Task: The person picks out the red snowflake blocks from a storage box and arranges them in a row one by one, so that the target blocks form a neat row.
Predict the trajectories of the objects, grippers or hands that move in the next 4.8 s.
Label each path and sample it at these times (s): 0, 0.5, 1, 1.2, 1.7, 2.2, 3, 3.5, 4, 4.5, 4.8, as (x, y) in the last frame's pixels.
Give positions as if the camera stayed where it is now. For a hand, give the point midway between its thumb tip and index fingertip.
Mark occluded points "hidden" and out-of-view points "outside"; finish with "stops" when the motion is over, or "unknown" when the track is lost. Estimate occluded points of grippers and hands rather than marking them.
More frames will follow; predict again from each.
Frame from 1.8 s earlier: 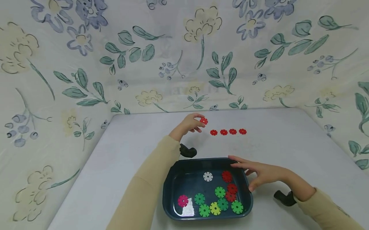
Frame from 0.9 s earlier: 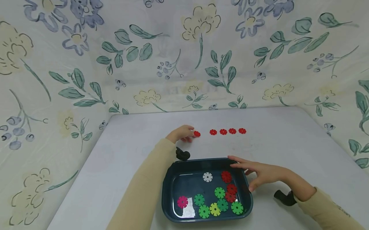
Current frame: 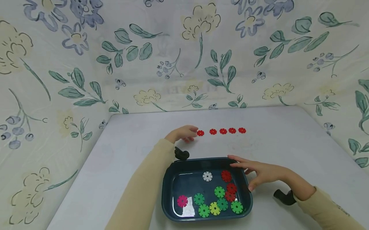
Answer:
red snowflake block: (227, 176) (227, 176) (227, 176) (227, 176) (227, 176) (225, 176) (222, 171) (199, 134) (188, 131) (181, 135) (180, 137)
left hand: (194, 133) (199, 127) (210, 139) (214, 150) (224, 173) (222, 180) (217, 172) (197, 134) (185, 129) (178, 134) (175, 135)

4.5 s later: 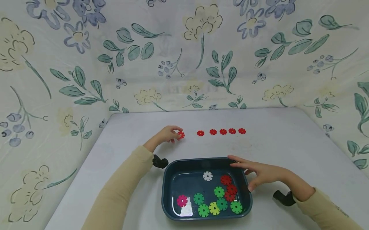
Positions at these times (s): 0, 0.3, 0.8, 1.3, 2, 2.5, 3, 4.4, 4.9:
red snowflake block: (181, 135) (180, 137) (182, 135) (189, 133) stops
left hand: (178, 134) (176, 135) (174, 138) (179, 137) (180, 136) (186, 130) (207, 146) (226, 185) (225, 185)

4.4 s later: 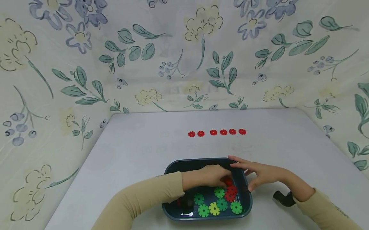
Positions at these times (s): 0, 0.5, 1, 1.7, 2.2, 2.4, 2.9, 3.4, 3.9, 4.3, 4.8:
red snowflake block: (228, 181) (227, 180) (222, 167) (188, 135) (177, 141) (176, 142) (177, 140) (180, 135) stops
left hand: (226, 185) (225, 185) (221, 172) (187, 136) (175, 140) (173, 140) (173, 140) (175, 135) (174, 134) (174, 131) (185, 121)

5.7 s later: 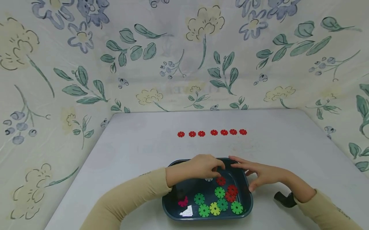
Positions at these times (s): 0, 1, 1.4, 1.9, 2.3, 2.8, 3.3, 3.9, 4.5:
red snowflake block: (221, 181) (221, 184) (219, 181) (213, 165) (196, 140) (180, 128) (170, 129) (167, 134) (170, 134)
left hand: (219, 174) (218, 187) (218, 185) (214, 170) (197, 144) (180, 129) (168, 128) (165, 134) (166, 135)

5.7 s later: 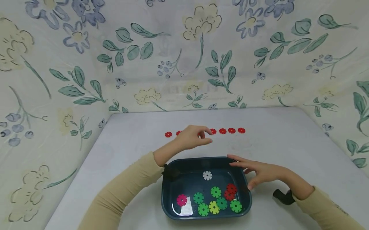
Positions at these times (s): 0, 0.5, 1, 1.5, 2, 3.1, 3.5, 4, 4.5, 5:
red snowflake block: (231, 188) (231, 188) (232, 191) (230, 190) (228, 190) (204, 134) (174, 116) (161, 124) (163, 135) (163, 134)
left hand: (208, 139) (229, 179) (231, 194) (228, 195) (227, 195) (202, 137) (173, 117) (158, 124) (155, 135) (159, 134)

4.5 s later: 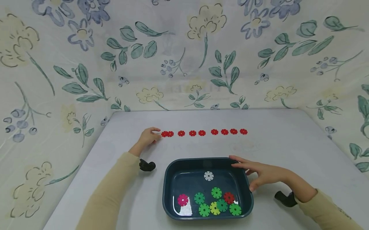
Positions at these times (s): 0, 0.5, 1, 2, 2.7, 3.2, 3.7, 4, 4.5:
left hand: (157, 134) (161, 133) (157, 134) (189, 122) (224, 182) (228, 194) (228, 199) (225, 199) (226, 195)

